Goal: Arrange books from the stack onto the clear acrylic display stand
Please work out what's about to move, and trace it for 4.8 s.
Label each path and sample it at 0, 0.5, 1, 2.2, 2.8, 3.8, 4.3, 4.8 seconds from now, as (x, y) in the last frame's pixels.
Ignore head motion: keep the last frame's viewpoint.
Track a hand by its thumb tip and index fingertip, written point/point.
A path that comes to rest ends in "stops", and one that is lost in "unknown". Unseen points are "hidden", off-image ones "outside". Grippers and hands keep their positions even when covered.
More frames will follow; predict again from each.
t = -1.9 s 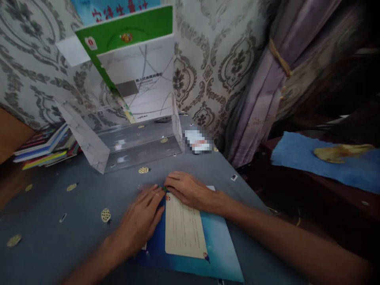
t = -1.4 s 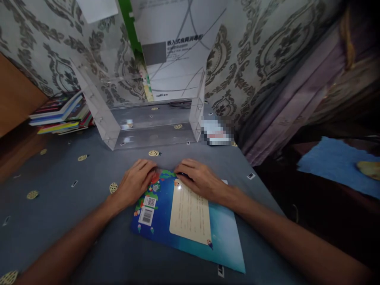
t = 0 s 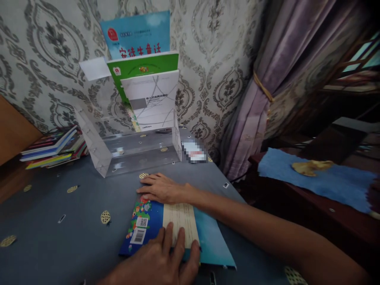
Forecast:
blue picture book with carp cover: (175, 224) (184, 241) (161, 193) (164, 206) (161, 214) (162, 226) (160, 228) (159, 233)
left hand: (185, 265)/(196, 245) (172, 271)/(184, 260) (117, 187)/(127, 181) (169, 241)/(169, 219) (174, 255)/(175, 228) (167, 247)/(166, 230) (177, 249)/(174, 226) (185, 244)/(179, 231)
right hand: (142, 199)/(138, 193) (158, 196)/(153, 195) (179, 217)/(177, 214) (187, 219)/(192, 233) (191, 227)/(189, 231) (189, 236)/(178, 219) (182, 247)/(176, 232) (185, 242)/(186, 241)

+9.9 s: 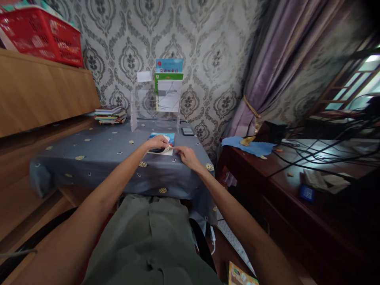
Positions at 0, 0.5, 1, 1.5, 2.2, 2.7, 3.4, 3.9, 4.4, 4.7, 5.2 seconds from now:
left hand: (169, 148)/(166, 149) (169, 148)/(165, 149) (169, 148)/(166, 149) (169, 148)/(164, 149) (169, 148)/(164, 149) (167, 148)/(168, 150) (161, 155)/(171, 155) (163, 148)/(171, 150) (168, 138)/(172, 138) (169, 135)/(173, 136) (165, 135)/(171, 134)
right hand: (182, 153)/(171, 149) (180, 155)/(170, 155) (180, 155)/(170, 154) (182, 154)/(171, 150) (181, 154)/(171, 150) (180, 154)/(170, 154) (181, 154)/(170, 154) (180, 156)/(170, 155) (180, 159)/(172, 156) (182, 155)/(173, 156) (170, 139)/(169, 137)

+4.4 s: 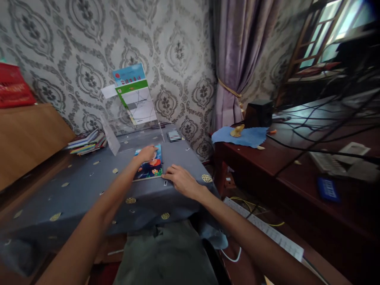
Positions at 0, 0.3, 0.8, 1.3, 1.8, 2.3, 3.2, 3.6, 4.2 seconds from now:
left hand: (154, 153)/(158, 151) (154, 150)/(159, 148) (150, 150)/(155, 147) (145, 151)/(148, 149) (134, 151)/(139, 147) (133, 154)/(138, 147) (135, 154)/(140, 152) (152, 165)/(158, 162) (144, 161)/(145, 155)
right hand: (170, 180)/(161, 179) (171, 174)/(162, 178) (156, 154)/(155, 152) (159, 151)/(157, 148) (159, 150)/(157, 148) (139, 154)/(139, 152) (160, 147)/(161, 149) (160, 147)/(161, 149) (156, 151)/(160, 148)

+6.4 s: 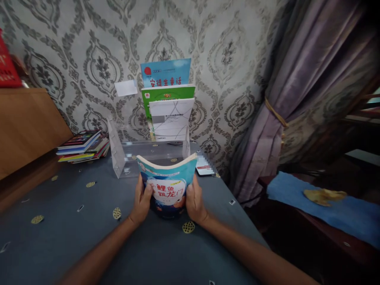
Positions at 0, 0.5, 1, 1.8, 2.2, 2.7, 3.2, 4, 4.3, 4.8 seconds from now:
blue picture book with carp cover: (169, 192) (166, 196) (167, 196) (165, 202) (166, 195) (167, 188) (169, 187) (164, 188) stops
left hand: (150, 182)/(150, 169) (159, 207)/(147, 191) (156, 204)/(147, 197) (155, 209)/(146, 196) (157, 204)/(148, 194) (158, 201)/(151, 186) (160, 202)/(151, 181) (156, 199)/(148, 183) stops

